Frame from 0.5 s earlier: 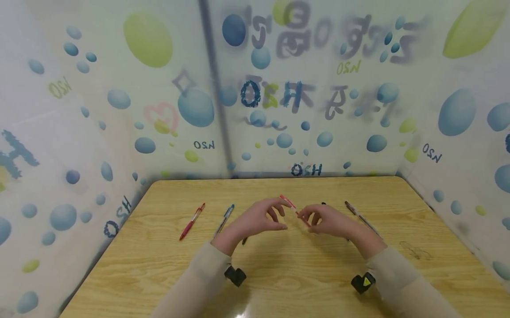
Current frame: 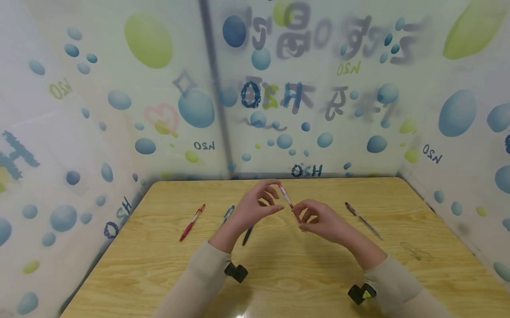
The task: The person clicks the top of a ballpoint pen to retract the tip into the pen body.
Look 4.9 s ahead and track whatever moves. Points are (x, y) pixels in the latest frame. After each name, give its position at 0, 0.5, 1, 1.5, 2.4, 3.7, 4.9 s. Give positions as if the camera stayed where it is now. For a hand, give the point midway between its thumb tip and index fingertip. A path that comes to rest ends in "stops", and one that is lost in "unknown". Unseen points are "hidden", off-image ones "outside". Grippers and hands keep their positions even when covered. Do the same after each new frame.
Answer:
pink ballpoint pen: (291, 204) (286, 205) (284, 201) (283, 201) (283, 202) (284, 204) (304, 207)
left hand: (278, 194) (275, 186) (279, 182) (279, 181) (280, 185) (280, 186) (268, 213)
right hand: (291, 220) (286, 220) (283, 216) (281, 217) (282, 219) (283, 223) (302, 219)

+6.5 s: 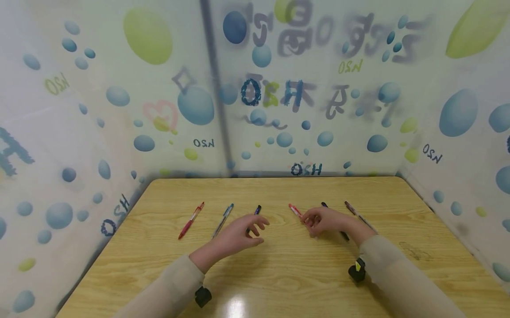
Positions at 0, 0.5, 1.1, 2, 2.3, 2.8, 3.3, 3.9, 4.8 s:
blue and black ballpoint pen: (335, 221) (335, 221) (335, 221) (335, 221) (334, 219) (338, 229) (327, 228) hidden (294, 218)
left hand: (263, 233) (267, 232) (275, 232) (284, 235) (284, 236) (285, 237) (291, 223) (289, 201) (289, 191)
right hand: (301, 227) (308, 222) (323, 222) (328, 230) (330, 232) (334, 236) (323, 232) (308, 229) (295, 229)

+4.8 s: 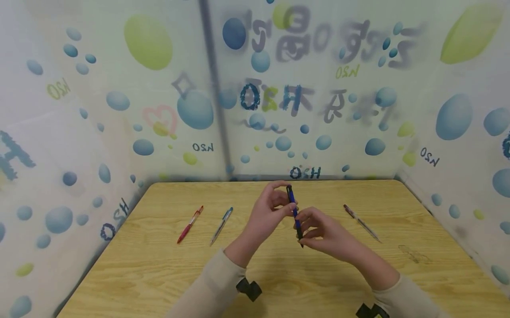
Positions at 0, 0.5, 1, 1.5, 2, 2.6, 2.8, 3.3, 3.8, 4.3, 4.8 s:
blue and black ballpoint pen: (296, 216) (291, 211) (292, 209) (292, 210) (291, 213) (290, 217) (290, 216) (293, 213) (312, 212) (325, 210) (330, 212)
left hand: (289, 194) (287, 191) (290, 195) (290, 196) (289, 198) (288, 201) (288, 201) (282, 197) (271, 206) (264, 216) (255, 224)
right hand: (294, 232) (290, 233) (290, 231) (290, 232) (289, 235) (289, 237) (289, 237) (293, 237) (309, 231) (325, 224) (328, 222)

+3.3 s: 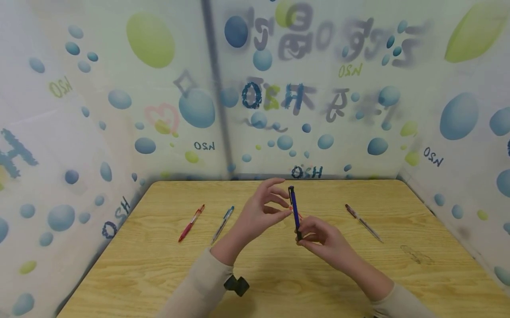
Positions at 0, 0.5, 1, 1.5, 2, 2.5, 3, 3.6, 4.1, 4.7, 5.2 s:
blue and black ballpoint pen: (295, 213) (314, 212) (326, 209) (332, 212) (332, 216) stops
left hand: (284, 197) (273, 206) (265, 216) (257, 223) (250, 227) (248, 228) (247, 226) (263, 228) (268, 231) (269, 232) (275, 232)
right hand: (295, 237) (311, 231) (327, 224) (330, 221) (328, 224) (328, 226) (329, 226) (346, 220) (354, 225) (357, 233) (360, 234)

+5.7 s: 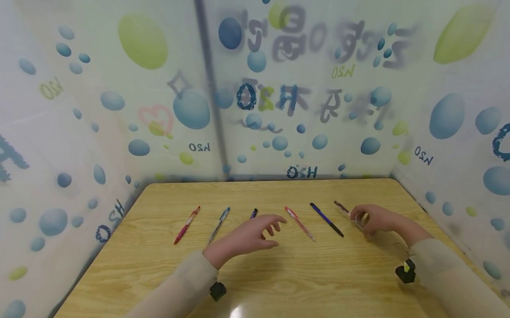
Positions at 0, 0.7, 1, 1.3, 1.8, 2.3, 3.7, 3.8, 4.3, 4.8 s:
brown and clear ballpoint pen: (353, 218) (336, 212) (323, 210) (312, 211) (297, 214) (290, 216) (282, 214) stops
left hand: (278, 233) (283, 225) (285, 218) (283, 206) (285, 196) (284, 194) (280, 193) stops
right hand: (355, 227) (337, 221) (323, 222) (311, 224) (295, 226) (286, 228) (279, 231) stops

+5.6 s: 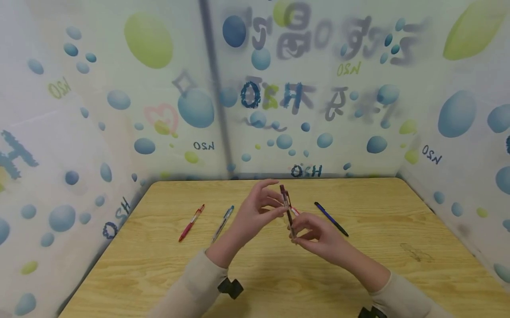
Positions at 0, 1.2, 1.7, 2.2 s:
brown and clear ballpoint pen: (288, 213) (330, 209) (347, 209) (352, 216)
left hand: (278, 195) (237, 215) (221, 218) (213, 223)
right hand: (288, 235) (329, 223) (345, 219) (351, 225)

